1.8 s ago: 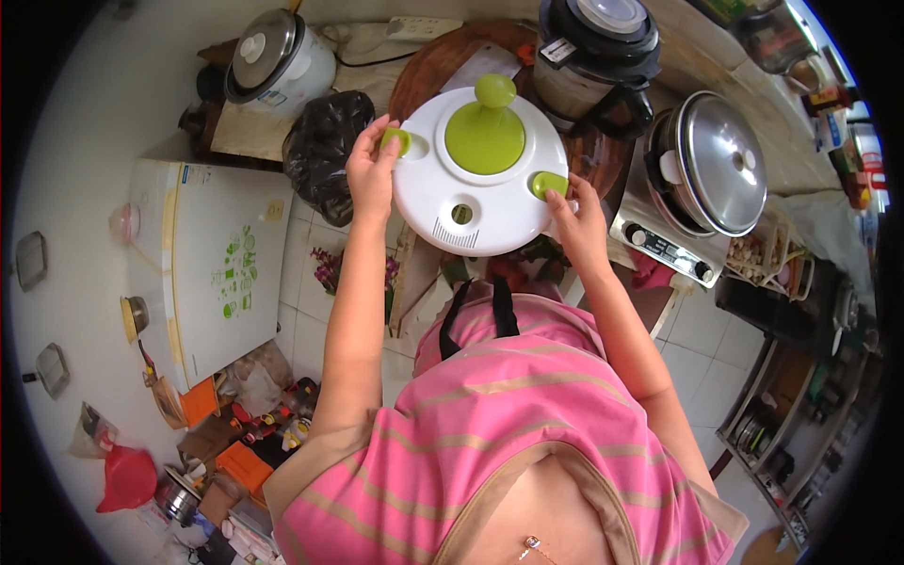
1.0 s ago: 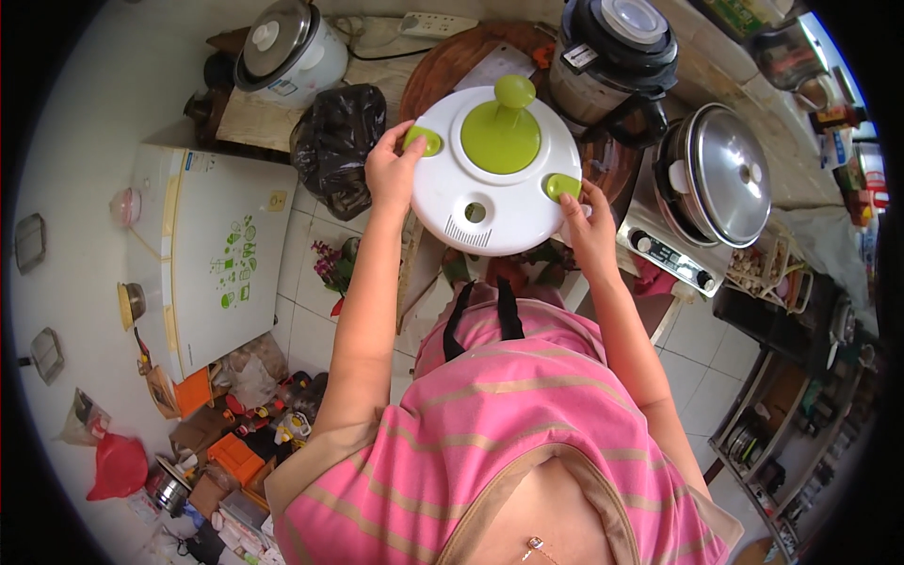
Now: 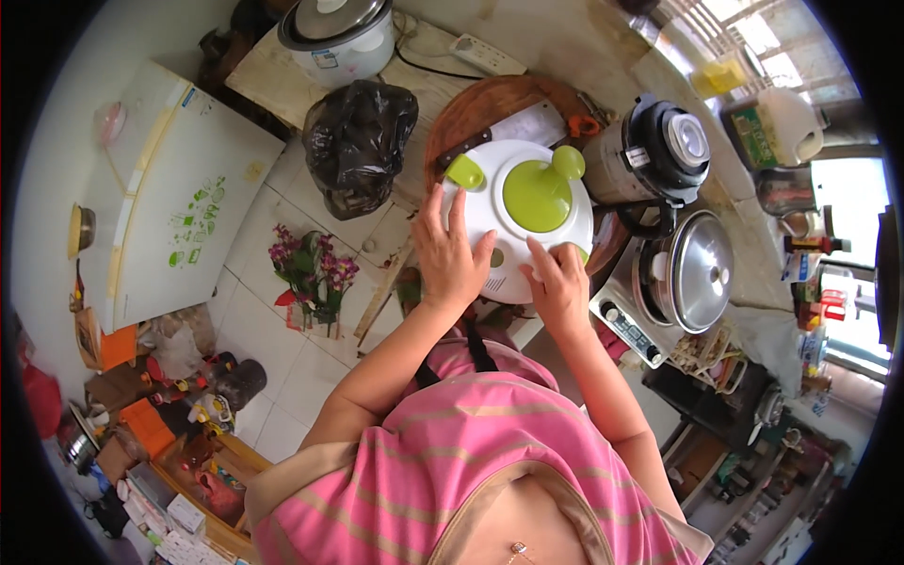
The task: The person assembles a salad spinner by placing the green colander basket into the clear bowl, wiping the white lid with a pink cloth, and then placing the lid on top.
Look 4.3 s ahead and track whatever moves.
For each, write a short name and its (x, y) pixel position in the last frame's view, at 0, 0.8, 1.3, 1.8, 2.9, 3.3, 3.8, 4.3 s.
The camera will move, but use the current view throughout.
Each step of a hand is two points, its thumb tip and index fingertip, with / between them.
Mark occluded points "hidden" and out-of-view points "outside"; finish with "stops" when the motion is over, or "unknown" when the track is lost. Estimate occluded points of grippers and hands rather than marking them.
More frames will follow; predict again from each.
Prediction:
small white tissue: (555, 247) (497, 176) (530, 207) (557, 221) hidden hidden hidden hidden
left hand: (490, 230)/(459, 189) (493, 207)/(458, 172) (492, 207)/(460, 169) (479, 206)/(481, 184) (473, 196)/(472, 175) (474, 175)/(454, 164) (437, 183)/(433, 169) (457, 166)/(450, 149)
right hand: (526, 270)/(532, 236) (509, 196)/(497, 177) (534, 231)/(527, 218) (562, 240)/(559, 226) (548, 175)/(579, 161) (536, 221)/(557, 196) stops

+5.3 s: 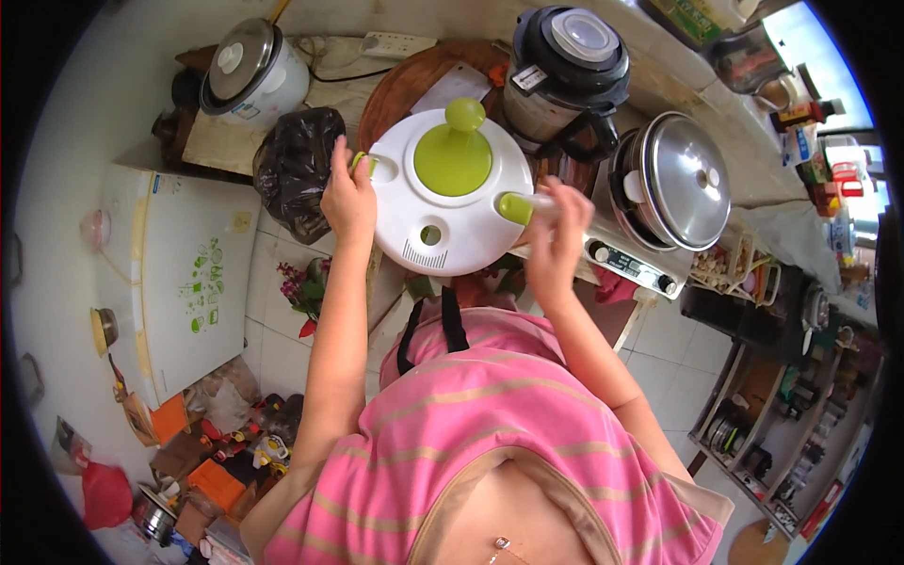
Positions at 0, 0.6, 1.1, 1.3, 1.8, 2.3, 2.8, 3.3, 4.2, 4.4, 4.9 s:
small white tissue: (541, 203) (466, 214) (405, 224) (428, 200) (486, 142) (494, 147) hidden hidden hidden hidden (428, 227)
left hand: (366, 160)/(346, 143) (389, 180)/(350, 156) (388, 163)/(366, 139) (385, 159)/(366, 138) (346, 230)/(372, 197) (371, 251)/(372, 205) (360, 238)/(391, 203) (360, 238)/(392, 201) (361, 235)/(395, 200) (363, 235)/(398, 202) (388, 224)/(392, 204)
right hand: (536, 222)/(548, 186) (475, 231)/(459, 203) (438, 240)/(418, 226) (497, 218)/(490, 212) (482, 146)/(467, 109) (480, 163)/(504, 109) (459, 283)/(426, 259) (478, 275)/(437, 259) (501, 262)/(500, 224) (475, 264)/(476, 232) (452, 259)/(429, 237)

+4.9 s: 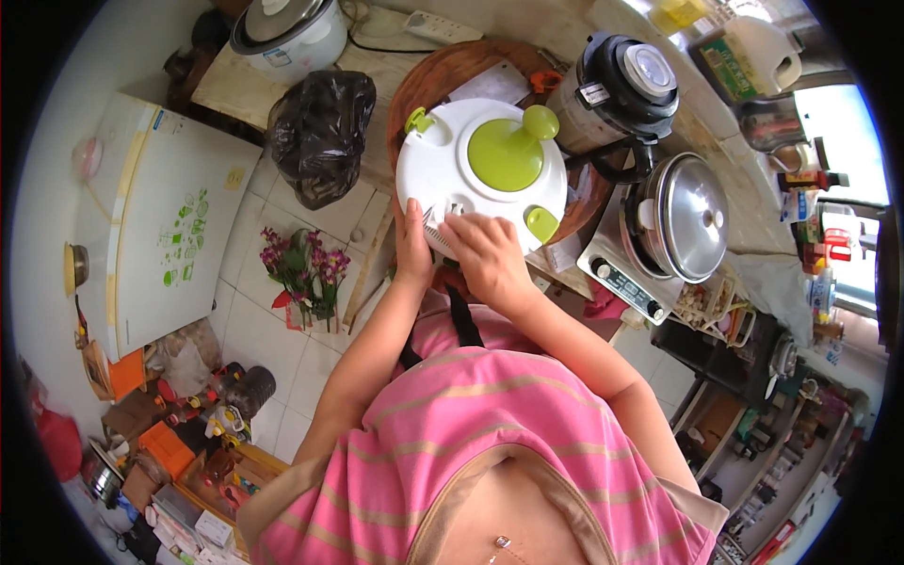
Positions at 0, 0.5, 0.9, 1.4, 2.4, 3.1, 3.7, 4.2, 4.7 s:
white and green salad spinner: (482, 179) (482, 180) (484, 176) (481, 172) (353, 184) (368, 190) (385, 209) (399, 208) (478, 193)
small white tissue: (455, 212) (421, 147) (434, 139) (560, 142) (478, 198) (459, 173) (446, 195) (449, 129) (519, 207)
left hand: (408, 202)/(411, 183) (413, 198)/(403, 171) (415, 199)/(405, 173) (399, 187)/(390, 165) (312, 175)/(329, 173) (338, 174)/(360, 163) (340, 175)/(354, 164) (364, 165)/(377, 148) (415, 175)/(400, 144)
right hand: (472, 248)/(456, 222) (449, 191)/(433, 168) (452, 175)/(439, 158) (563, 162)/(559, 149) (487, 201)/(483, 181) (467, 208)/(471, 179) (467, 234)/(456, 209) (466, 172)/(458, 143) (544, 241)/(530, 225)

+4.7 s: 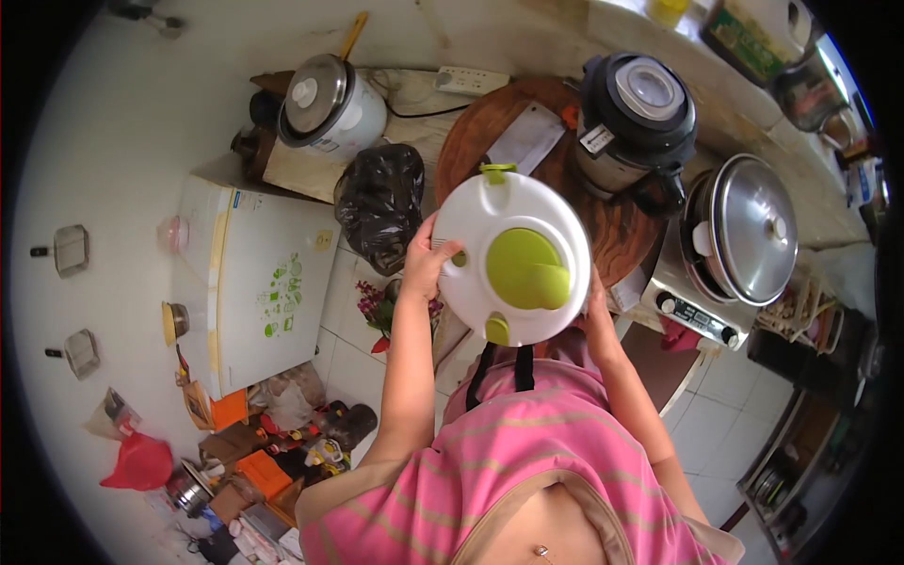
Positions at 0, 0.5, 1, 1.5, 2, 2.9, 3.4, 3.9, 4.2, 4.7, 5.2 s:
white and green salad spinner: (511, 258) (516, 254) (459, 316) (459, 316) (459, 316) (527, 248) (524, 252) (572, 283) (610, 301) (572, 271) (557, 245)
black plastic bag: (380, 202) (380, 200) (281, 182) (475, 146) (332, 174) (393, 201) (396, 193) (444, 159) (474, 168) (465, 206) (470, 233)
small white tissue: (565, 258) (619, 293) (635, 305) hidden hidden (607, 312) (601, 316) (621, 352) (647, 379) (635, 355) (619, 320)
left hand: (463, 241)/(450, 209) (388, 244)/(371, 245) (271, 224)/(257, 210) (471, 305)/(493, 276) (349, 234)/(301, 213) (421, 214)/(403, 195) (431, 201)/(418, 194) (487, 234)/(486, 225) (518, 253)/(527, 237) (569, 311)/(581, 290) (510, 330)/(514, 323)
right hand: (598, 286)/(589, 266) (635, 270)/(623, 257) (651, 274)/(646, 254) (508, 228)/(530, 184) (431, 160)/(429, 147) (589, 268)/(602, 266) (587, 273)/(591, 268) (623, 319)/(605, 308) (657, 349)/(633, 331) (643, 318)/(616, 304) (617, 281)/(603, 277)

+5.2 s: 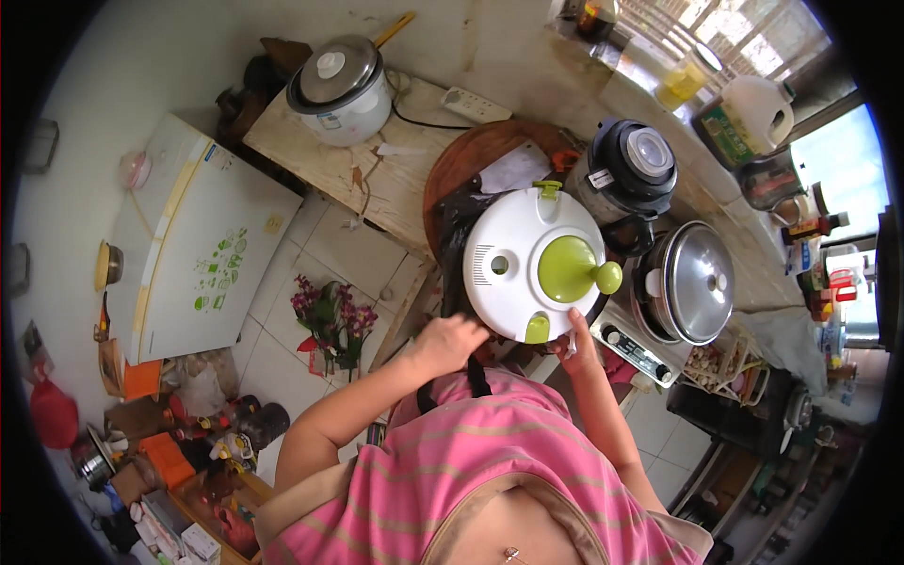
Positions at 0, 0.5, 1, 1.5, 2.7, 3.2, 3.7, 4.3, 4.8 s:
white and green salad spinner: (535, 264) (538, 267) (529, 257) (528, 249) (491, 247) (509, 249) (529, 265) (575, 282) (575, 287)
black plastic bag: (455, 240) (458, 244) (471, 193) (442, 214) (443, 207) (451, 197) (488, 195) (537, 217) (558, 242)
small white tissue: (569, 345) (571, 346) (569, 336) hidden hidden hidden (578, 336) (566, 321) hidden
left hand: (471, 338)/(475, 332) (454, 235)/(454, 218) (451, 201)/(448, 198) (444, 244)/(425, 242) (469, 254)/(444, 216) (470, 245)/(450, 205) (473, 246)/(478, 205) (469, 244)/(491, 211) (470, 247)/(500, 227)
right hand: (574, 308)/(557, 306) (576, 312)/(558, 310) (565, 301)/(562, 294) (553, 279)/(559, 274) (478, 220)/(474, 216) (495, 192)/(493, 190) (585, 322)/(587, 322) (559, 264)/(554, 265) (588, 280)/(594, 276)

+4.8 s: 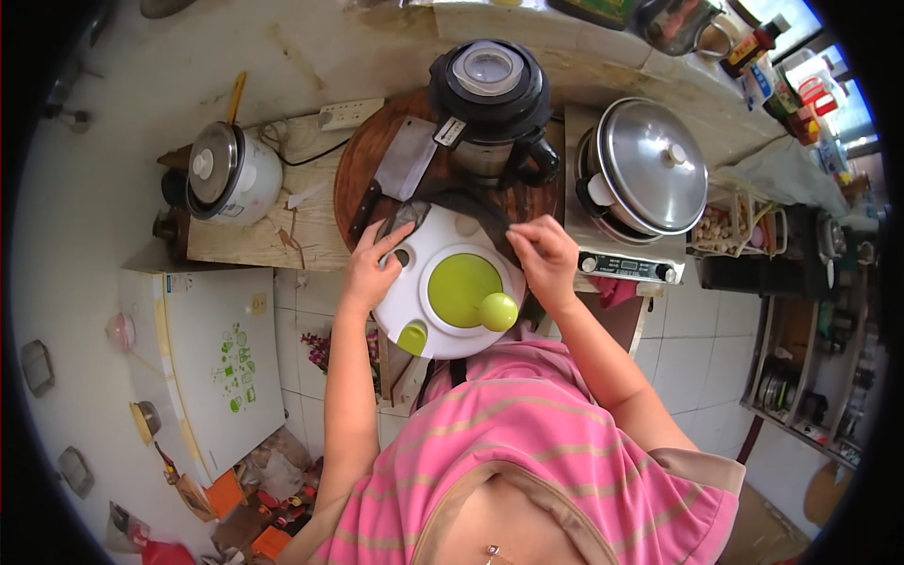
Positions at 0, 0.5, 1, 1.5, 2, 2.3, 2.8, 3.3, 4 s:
white and green salad spinner: (449, 281) (441, 281) (417, 317) stops
black plastic bag: (466, 209) (453, 203) (435, 220) (423, 253) (427, 257) (432, 256) (440, 258) (437, 275) (424, 274)
left hand: (391, 257)/(408, 223) (384, 237)/(374, 209) (384, 304)/(358, 306) (290, 313)/(304, 315) (322, 326)/(298, 301) (377, 353)/(319, 274) (293, 253)/(309, 256) (380, 264)/(385, 237) (427, 251)/(427, 218)
right hand: (512, 233)/(516, 226) (525, 248)/(536, 222) (524, 281)/(544, 268) (608, 239)/(605, 221) (618, 230)/(615, 184) (585, 279)/(609, 180) (584, 160)/(559, 148) (443, 276)/(447, 154) (428, 276)/(422, 251)

